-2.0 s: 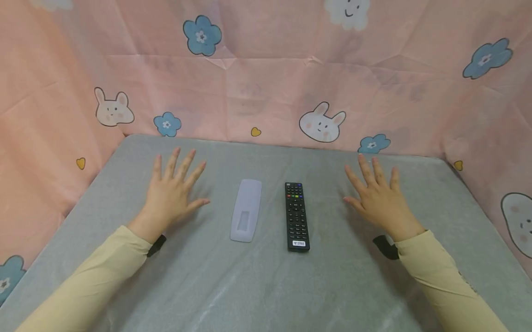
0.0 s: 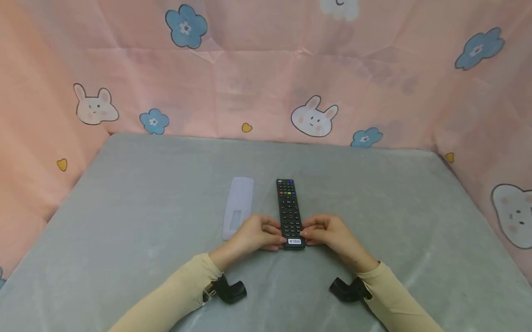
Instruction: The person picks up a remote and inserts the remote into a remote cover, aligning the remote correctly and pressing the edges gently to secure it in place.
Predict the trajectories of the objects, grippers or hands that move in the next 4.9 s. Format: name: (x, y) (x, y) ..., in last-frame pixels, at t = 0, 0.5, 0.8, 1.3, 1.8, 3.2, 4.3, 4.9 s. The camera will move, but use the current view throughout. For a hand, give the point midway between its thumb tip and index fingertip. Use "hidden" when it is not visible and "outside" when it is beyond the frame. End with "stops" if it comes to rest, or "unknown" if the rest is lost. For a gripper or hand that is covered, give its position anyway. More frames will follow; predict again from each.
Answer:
black remote control: (289, 213) (289, 214) (292, 210) (294, 206) (294, 204) (294, 210) (298, 215) (301, 214)
left hand: (291, 233) (292, 236) (293, 235) (293, 234) (294, 232) (299, 236) (304, 238) (306, 237)

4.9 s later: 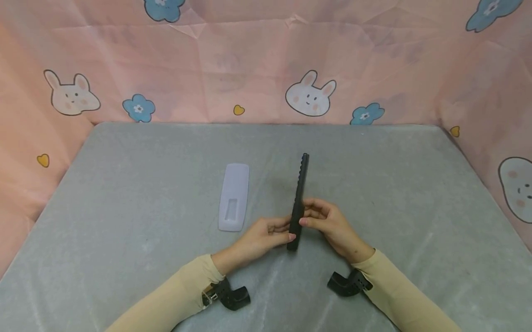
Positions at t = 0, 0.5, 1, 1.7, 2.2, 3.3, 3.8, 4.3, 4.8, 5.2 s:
left hand: (304, 225) (303, 226) (301, 221) (300, 222) (301, 223) (297, 220) (288, 210) (269, 190) (241, 176) (226, 176)

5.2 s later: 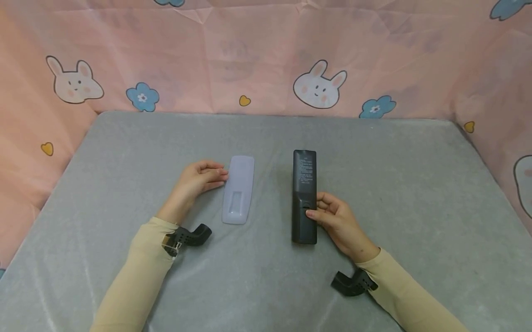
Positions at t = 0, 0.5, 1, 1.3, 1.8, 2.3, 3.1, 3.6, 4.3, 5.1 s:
translucent lavender remote cover: (239, 189) (239, 189) (241, 189) (242, 189) (237, 188) (237, 187) (238, 185) (240, 183) (245, 183) (263, 170)
left hand: (231, 169) (231, 174) (240, 180) (244, 180) (242, 181) (247, 177) (249, 173) (250, 171) (255, 179) (273, 166)

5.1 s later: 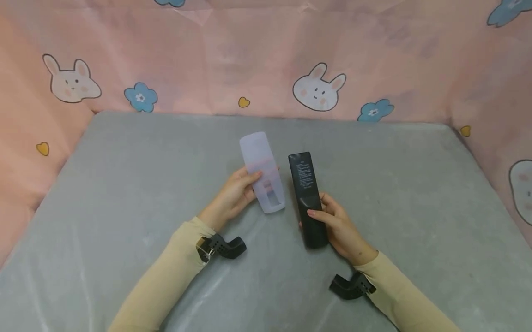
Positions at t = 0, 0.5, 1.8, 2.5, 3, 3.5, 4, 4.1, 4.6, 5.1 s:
black remote control: (308, 199) (303, 202) (298, 209) (297, 210) (297, 211) (296, 212) (295, 215) (295, 216) (295, 221) (295, 228)
translucent lavender remote cover: (263, 172) (264, 171) (256, 165) (254, 163) (255, 163) (256, 164) (257, 167) (258, 167) (263, 172) (267, 179)
right hand: (314, 205) (310, 209) (306, 215) (304, 216) (304, 217) (304, 218) (302, 221) (302, 222) (301, 226) (299, 230)

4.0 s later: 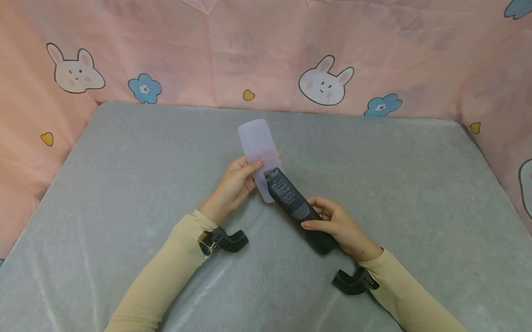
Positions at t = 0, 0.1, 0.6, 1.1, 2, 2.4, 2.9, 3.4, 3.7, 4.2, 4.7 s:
black remote control: (299, 211) (299, 212) (299, 217) (299, 224) (300, 212) (298, 215) (298, 212) (300, 209) stops
translucent lavender remote cover: (262, 161) (263, 161) (267, 167) (272, 174) (265, 163) (263, 165) (261, 164) (265, 161) (266, 161) (268, 160) hidden
left hand: (275, 157) (275, 158) (279, 163) (285, 169) (275, 157) (282, 160) (280, 157) (283, 160) stops

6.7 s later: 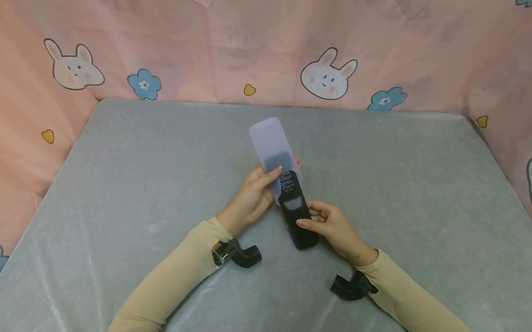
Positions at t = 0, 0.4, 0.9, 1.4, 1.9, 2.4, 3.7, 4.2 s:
black remote control: (293, 200) (291, 198) (289, 195) (289, 195) (288, 194) (288, 194) (289, 193) (288, 190)

